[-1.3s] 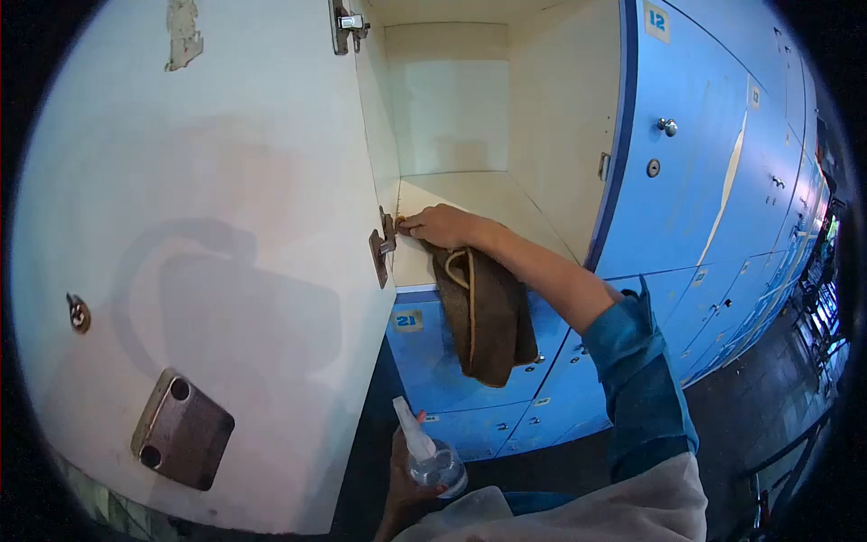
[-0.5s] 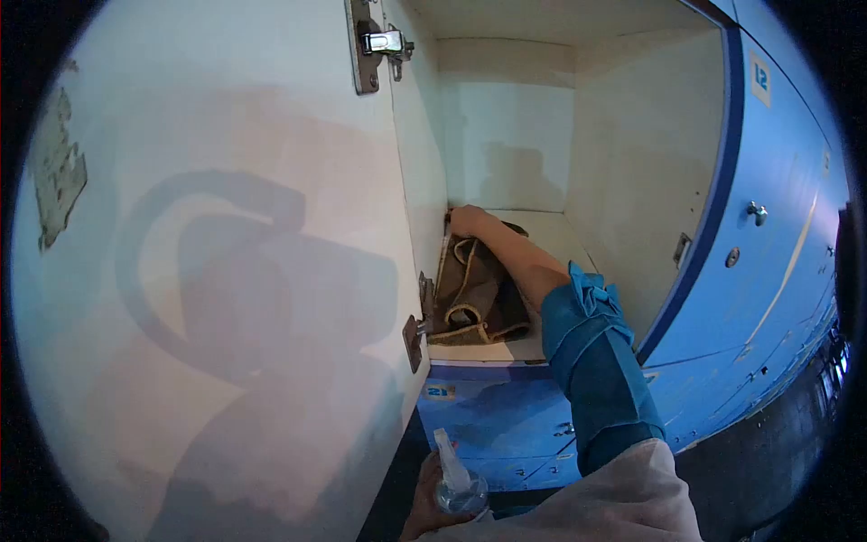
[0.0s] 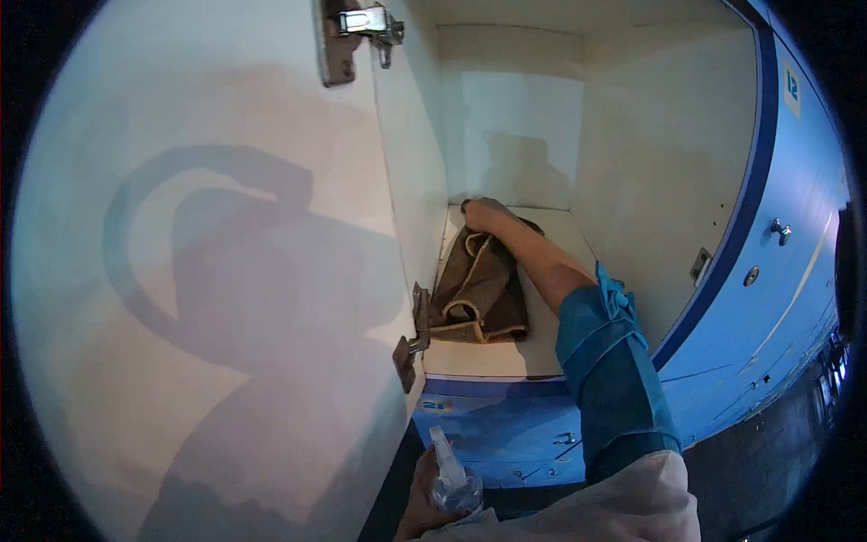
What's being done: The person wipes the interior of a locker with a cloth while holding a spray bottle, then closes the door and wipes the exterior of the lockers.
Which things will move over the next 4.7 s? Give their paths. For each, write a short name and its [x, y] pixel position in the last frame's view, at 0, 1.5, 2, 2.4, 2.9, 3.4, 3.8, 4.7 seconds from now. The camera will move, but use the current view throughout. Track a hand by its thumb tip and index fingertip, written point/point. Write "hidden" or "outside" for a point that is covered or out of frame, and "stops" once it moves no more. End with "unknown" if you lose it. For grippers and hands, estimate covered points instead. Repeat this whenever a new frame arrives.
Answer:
brown cloth with yellow trim: [480, 285] [500, 278] [515, 295] [535, 350] [562, 433] [544, 356] [536, 347] [539, 458]
clear spray bottle with white trigger: [454, 481] [458, 514] outside outside outside outside outside outside
left hand: [473, 502]/[455, 456] outside/[453, 478] outside/[496, 512] outside/[488, 516] outside/[460, 500] outside/[460, 505] outside/[448, 505] outside/[461, 520]
right hand: [471, 215]/[471, 215] [551, 230]/[554, 227] [572, 270]/[573, 266] [601, 322]/[600, 320] [633, 353]/[633, 343] [565, 283]/[568, 280] [521, 266]/[520, 260] [490, 400]/[464, 400]

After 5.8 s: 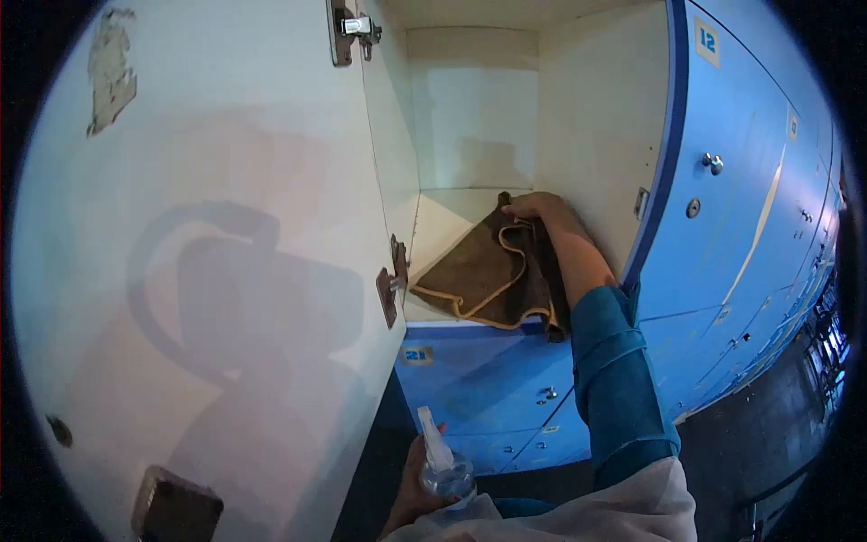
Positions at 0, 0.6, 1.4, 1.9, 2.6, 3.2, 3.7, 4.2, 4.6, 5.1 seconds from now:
brown cloth with yellow trim: [499, 271] [464, 271] [480, 324] [485, 344] [500, 373] [543, 415] [530, 422] [459, 422] [513, 432] [543, 425]
clear spray bottle with white trigger: [443, 467] [427, 448] [447, 451] [453, 458] [451, 485] [425, 507] [430, 506] [426, 502] [438, 504] [435, 505]
left hand: [466, 494]/[431, 428] [458, 475]/[414, 410] [473, 487]/[429, 404] [471, 492]/[435, 413] [467, 521]/[436, 441] [447, 537]/[406, 464] [447, 534]/[421, 466] [449, 529]/[410, 459] [457, 532]/[420, 460] [453, 534]/[420, 466]
right hand: [504, 208]/[515, 209] [431, 212]/[432, 205] [424, 248]/[429, 230] [423, 284]/[422, 259] [450, 335]/[433, 314] [585, 348]/[578, 324] [497, 354]/[497, 344] [439, 367]/[428, 343] [544, 367]/[526, 350] [517, 356]/[510, 335]

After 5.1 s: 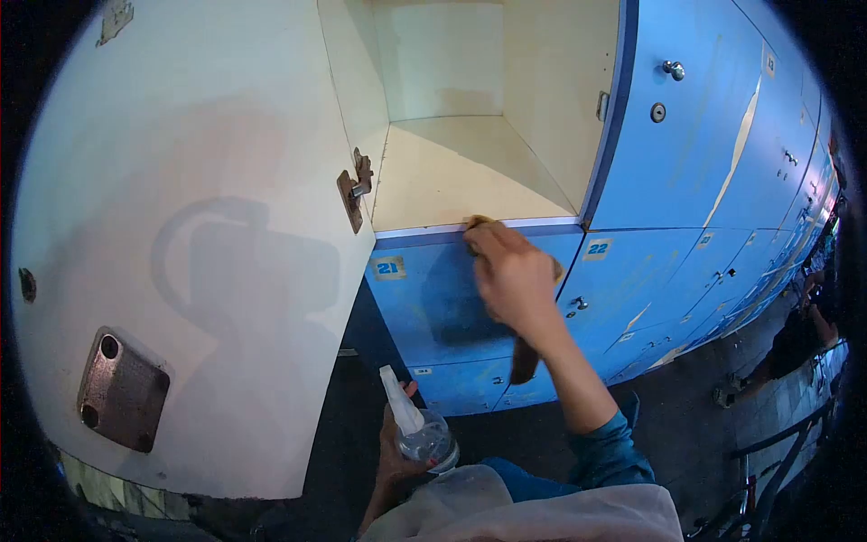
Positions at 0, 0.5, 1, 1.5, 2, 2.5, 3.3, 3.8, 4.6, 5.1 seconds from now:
brown cloth with yellow trim: [522, 332] [418, 332] [522, 314] [415, 391] [355, 357] [390, 360] [421, 396] [462, 360] [481, 342] [480, 365]
clear spray bottle with white trigger: [421, 431] [411, 431] [405, 426] [356, 455] [339, 473] [316, 462] [331, 458] [361, 435] [397, 417] [464, 418]
blue locker door number 11 with white inner face: [190, 190] [190, 190] [190, 190] [190, 190] [176, 183] [212, 135] [484, 75] [487, 68] [465, 120] [465, 120]
left hand: [441, 462]/[403, 392] [432, 460]/[395, 391] [427, 455]/[377, 405] [376, 475]/[316, 437] [341, 487]/[298, 469] [331, 478]/[290, 448] [360, 486]/[309, 437] [382, 460]/[336, 414] [385, 412]/[356, 379] [477, 451]/[463, 392]
right hand: [487, 259]/[478, 237] [407, 280]/[388, 263] [532, 270]/[521, 246] [384, 400]/[390, 350] [334, 363]/[331, 315] [347, 363]/[364, 324] [475, 305]/[465, 319] [496, 263]/[482, 282] [492, 263]/[475, 276] [481, 388]/[485, 349]

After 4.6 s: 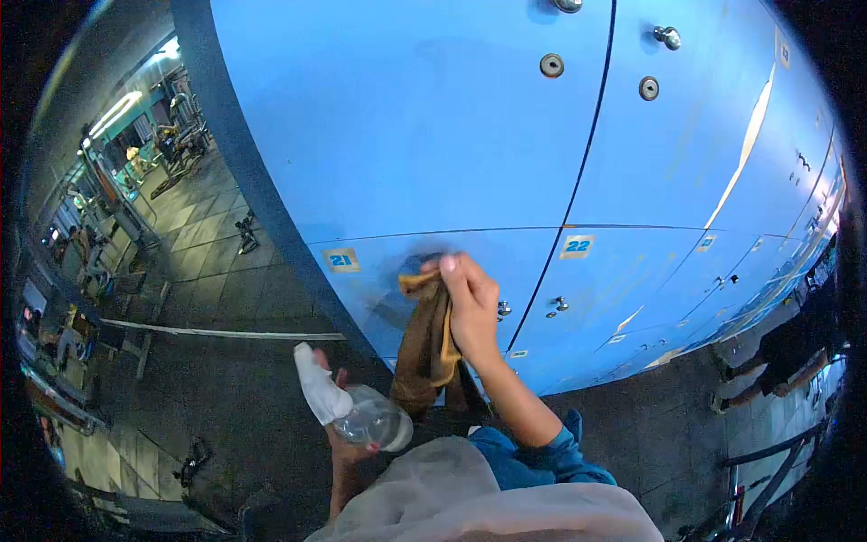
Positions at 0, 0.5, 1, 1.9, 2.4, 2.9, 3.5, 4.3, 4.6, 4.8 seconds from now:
brown cloth with yellow trim: [429, 346] [431, 369] [413, 396] [386, 446] [405, 441] [418, 433] [426, 419] [444, 345] [455, 344] [459, 328]
clear spray bottle with white trigger: [359, 411] [418, 421] [426, 450] [444, 441] [474, 443] [407, 447] [381, 439] [345, 427] [347, 436] [337, 435]
left hand: [345, 405]/[322, 370] [428, 457]/[421, 392] [434, 489]/[432, 438] [356, 438]/[354, 454] [428, 472]/[406, 424] [420, 481]/[410, 436] [374, 447]/[386, 411] [359, 459]/[346, 397] [361, 466]/[340, 405] [341, 457]/[334, 403]
right hand: [444, 260]/[428, 272] [428, 394]/[439, 351] [396, 460]/[413, 409] [435, 419]/[439, 414] [461, 425]/[472, 417] [419, 465]/[412, 413] [444, 407]/[442, 406] [403, 332]/[402, 316] [473, 295]/[491, 282] [476, 282]/[498, 269]

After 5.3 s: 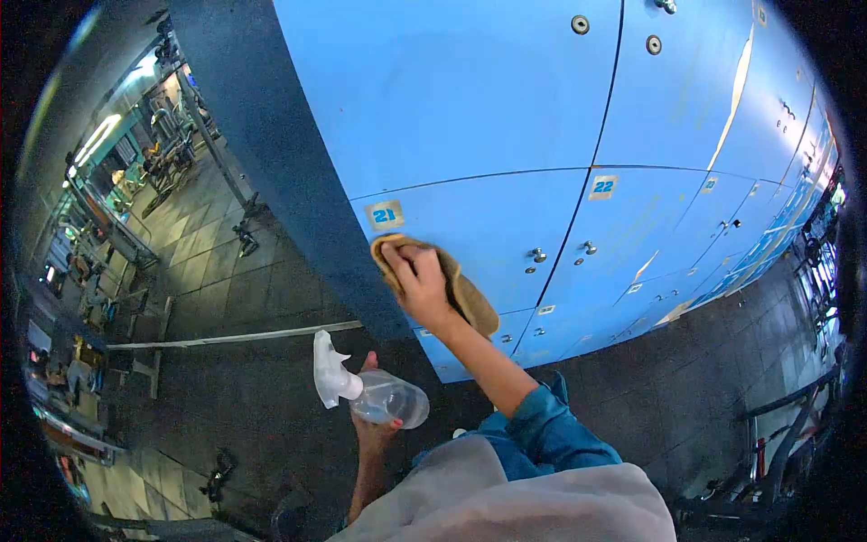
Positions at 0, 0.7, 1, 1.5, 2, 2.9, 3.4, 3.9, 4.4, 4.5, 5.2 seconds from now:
brown cloth with yellow trim: [444, 285] [523, 259] [468, 269] [464, 270] [529, 260] [496, 265] [528, 263] [438, 303] [499, 297] [513, 295] [472, 294]
clear spray bottle with white trigger: [377, 393] [385, 384] [386, 385] [397, 389] [388, 396] [392, 396] [395, 402] [381, 412] [389, 408] stops
left hand: [402, 424]/[366, 362] [411, 412]/[369, 352] [414, 417]/[375, 355] [428, 422]/[387, 356] [417, 425]/[376, 367] [421, 425]/[376, 363] [424, 433]/[382, 371] [411, 435]/[366, 380] [419, 434]/[373, 379] [418, 434]/[374, 380] [409, 426]/[373, 374]
right hand: [395, 272]/[386, 247] [494, 246]/[508, 215] [418, 265]/[409, 236] [423, 270]/[404, 241] [516, 241]/[533, 207] [458, 253]/[450, 222] [514, 236]/[537, 201] [402, 305]/[379, 284] [471, 294]/[455, 273] [491, 291]/[479, 269] [438, 291]/[422, 266]

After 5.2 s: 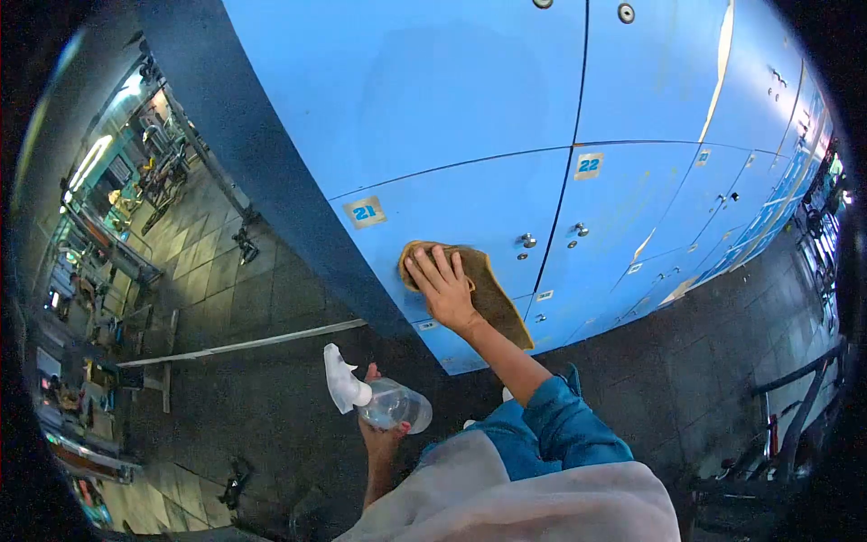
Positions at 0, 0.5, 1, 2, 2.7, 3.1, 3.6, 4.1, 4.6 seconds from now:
brown cloth with yellow trim: [463, 285] [471, 304] [462, 270] [542, 289] [465, 316] [499, 304] [509, 311] [548, 307] [520, 308]
clear spray bottle with white trigger: [383, 401] [381, 409] [383, 412] [404, 404] [394, 408] [394, 404] [411, 373] [418, 347] [395, 314]
left hand: [405, 421]/[370, 371] [411, 433]/[365, 380] [399, 431]/[369, 382] [434, 429]/[391, 374] [427, 433]/[377, 381] [425, 429]/[375, 375] [437, 393]/[394, 352] [432, 366]/[403, 342] [405, 333]/[392, 308]
right hand: [429, 283]/[411, 260] [447, 310]/[426, 292] [423, 265]/[403, 236] [523, 290]/[516, 266] [432, 320]/[413, 298] [486, 307]/[467, 287] [531, 293]/[528, 280] [578, 278]/[566, 269] [527, 283]/[542, 279]

